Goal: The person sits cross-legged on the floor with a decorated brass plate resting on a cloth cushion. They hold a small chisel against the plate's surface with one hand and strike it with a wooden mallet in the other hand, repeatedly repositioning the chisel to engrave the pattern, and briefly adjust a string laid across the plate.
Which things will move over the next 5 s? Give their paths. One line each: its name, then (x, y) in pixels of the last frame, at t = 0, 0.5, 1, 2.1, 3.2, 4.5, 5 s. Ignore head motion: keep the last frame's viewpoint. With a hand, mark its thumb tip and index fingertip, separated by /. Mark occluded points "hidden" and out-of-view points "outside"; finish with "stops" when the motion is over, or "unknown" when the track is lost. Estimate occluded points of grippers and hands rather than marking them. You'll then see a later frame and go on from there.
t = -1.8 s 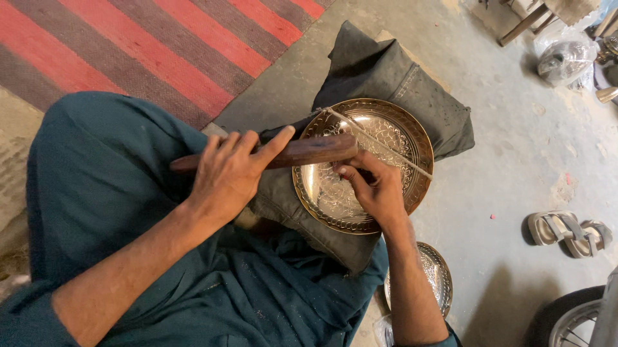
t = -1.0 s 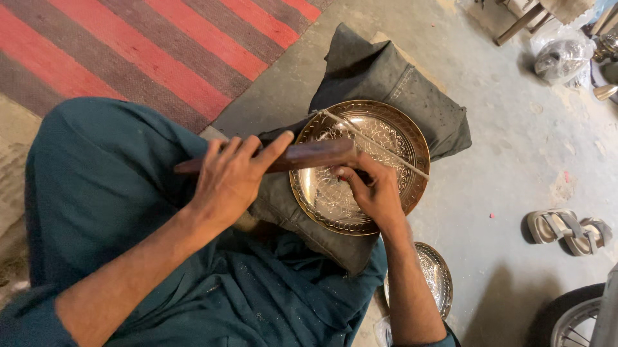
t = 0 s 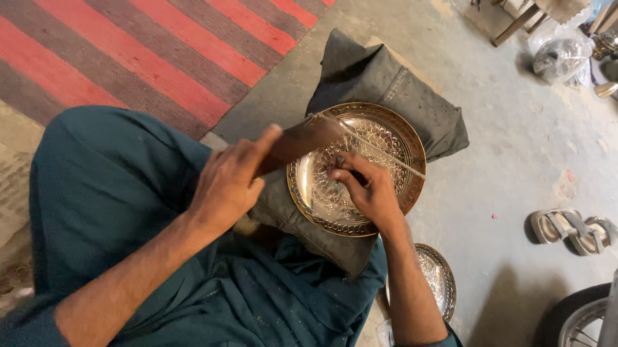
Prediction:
wooden mallet: (278, 152) (271, 156) (287, 151) (284, 151) (292, 144) (275, 148) (275, 147)
small metal chisel: (337, 164) (349, 170) (348, 170) (349, 168) (350, 169) (350, 171) (363, 177)
left hand: (261, 177)/(273, 126) (256, 188)/(267, 130) (266, 178)/(288, 122) (263, 180)/(290, 123) (269, 160)/(294, 114) (254, 145)/(298, 122) (253, 171)/(272, 126)
right hand: (335, 174)/(335, 162) (347, 177)/(352, 157) (345, 179)/(350, 163) (345, 176)/(352, 162) (345, 177)/(350, 165) (344, 175)/(346, 165) (360, 178)/(365, 167)

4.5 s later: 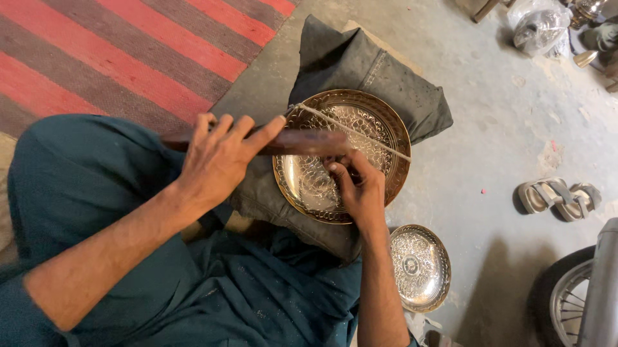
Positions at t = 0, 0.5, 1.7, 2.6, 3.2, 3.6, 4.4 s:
wooden mallet: (261, 143) (260, 141) (291, 130) (291, 127) (270, 128) (269, 130) (278, 132)
small metal chisel: (338, 160) (351, 165) (344, 174) (346, 173) hidden hidden (347, 174)
left hand: (239, 142)/(281, 115) (240, 168)/(255, 121) (271, 140)/(313, 107) (270, 145)/(308, 100) (269, 127)/(305, 115) (267, 129)/(304, 115) (271, 133)/(307, 113)
right hand: (332, 164)/(334, 154) (349, 165)/(352, 154) (337, 180)/(340, 170) (339, 177)/(348, 167) (339, 177)/(346, 169) stops

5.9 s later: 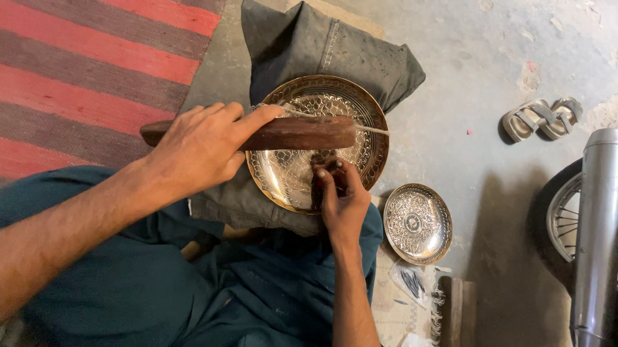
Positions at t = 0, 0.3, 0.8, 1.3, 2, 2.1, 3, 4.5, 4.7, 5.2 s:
wooden mallet: (253, 134) (253, 132) (287, 108) (252, 135) (254, 134) (251, 131) (270, 129) (220, 262) stops
beige string: (314, 116) (314, 116) (314, 116) (314, 116) (314, 116) (314, 116) (314, 116) (314, 116) (314, 116) (326, 113)
left hand: (239, 142)/(276, 105) (245, 132)/(289, 106) (268, 133)/(296, 78) (237, 146)/(274, 103) (245, 126)/(285, 104) (242, 125)/(280, 104) (253, 145)/(277, 99) (231, 200)/(223, 180) (257, 179)/(245, 165) (258, 113)/(255, 103)
right hand: (323, 171)/(328, 159) (322, 170)/(329, 159) (319, 172)/(324, 163) (322, 167)/(330, 154) (321, 167)/(328, 160) (321, 167)/(326, 159) (320, 166)/(326, 156) (386, 174)/(385, 173) (382, 179)/(378, 178) (353, 173)/(361, 161)

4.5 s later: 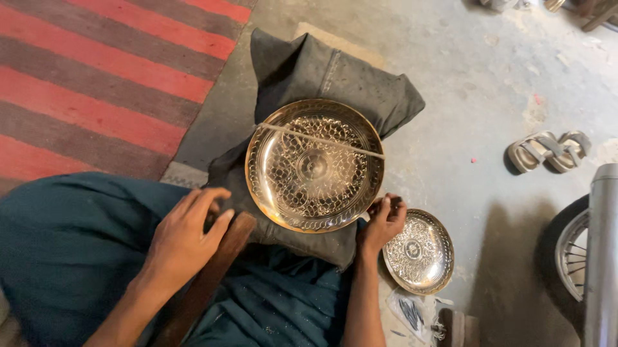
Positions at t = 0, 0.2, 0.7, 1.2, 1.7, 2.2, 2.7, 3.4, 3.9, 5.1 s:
wooden mallet: (208, 281) (208, 281) (208, 281) (208, 281) (208, 281) (208, 281) (216, 267) (222, 217) (211, 208) (206, 193)
small metal chisel: hidden hidden hidden hidden hidden (383, 248) (312, 165) (297, 165) hidden (302, 162)
left hand: (229, 215)/(224, 194) (257, 195)/(247, 182) (262, 132)/(260, 123) (201, 155)/(200, 143) (189, 193)/(189, 188) (183, 219)/(186, 204) (230, 288)/(212, 256) (232, 230)/(221, 194) (224, 211)/(227, 162) (227, 204)/(213, 148)
right hand: (387, 198)/(386, 196) (384, 203)/(380, 201) (354, 195)/(363, 183) (358, 198)/(374, 189) (381, 291)/(392, 294) (395, 238)/(391, 225) (315, 176)/(312, 161) (301, 174)/(296, 159) (297, 176)/(291, 167) (299, 173)/(298, 155)

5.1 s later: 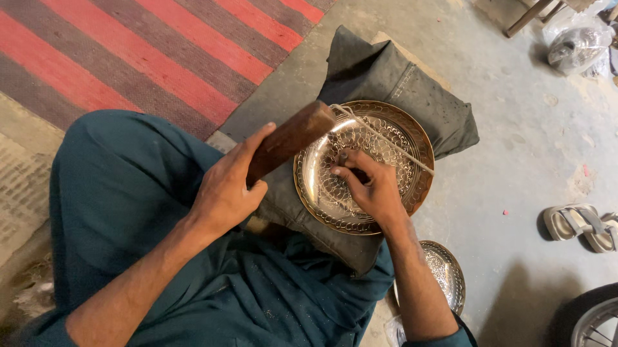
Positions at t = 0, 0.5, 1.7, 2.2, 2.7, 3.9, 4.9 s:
wooden mallet: (274, 151) (270, 157) (267, 158) (272, 150) (269, 162) (270, 147) (294, 138)
small metal chisel: (341, 162) (342, 162) (340, 163) (341, 160) (339, 164) (349, 167) (357, 164)
left hand: (262, 181)/(269, 123) (257, 170)/(276, 126) (259, 171)/(278, 127) (264, 172)/(275, 125) (261, 176)/(276, 129) (261, 148)/(297, 122) (276, 163)/(295, 107)
right hand: (336, 172)/(340, 155) (338, 171)/(343, 162) (337, 168)/(339, 163) (339, 169)/(338, 156) (337, 171)/(337, 165) (345, 176)/(345, 163) (347, 171)/(357, 155)

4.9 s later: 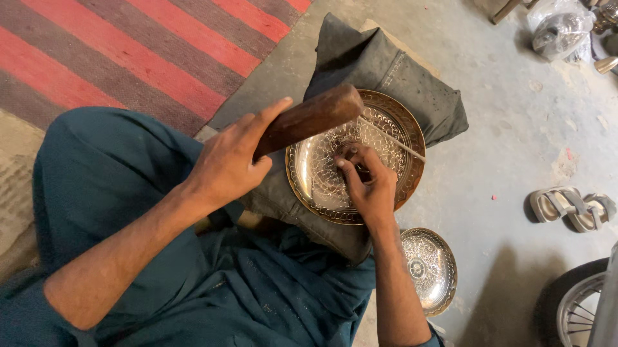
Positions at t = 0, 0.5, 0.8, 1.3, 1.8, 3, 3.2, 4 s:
wooden mallet: (285, 130) (280, 134) (270, 141) (276, 138) (279, 136) (278, 150) (286, 141) (279, 136)
left hand: (267, 156)/(285, 99) (261, 145)/(292, 109) (261, 142)/(293, 111) (263, 148)/(289, 108) (258, 146)/(289, 113) (258, 173)/(287, 124) (265, 165)/(295, 115) (258, 157)/(289, 110)
right hand: (340, 162)/(349, 146) (342, 163)/(348, 148) (340, 162)/(344, 157) (341, 162)/(345, 149) (340, 163)/(344, 149) (347, 170)/(355, 162) stops

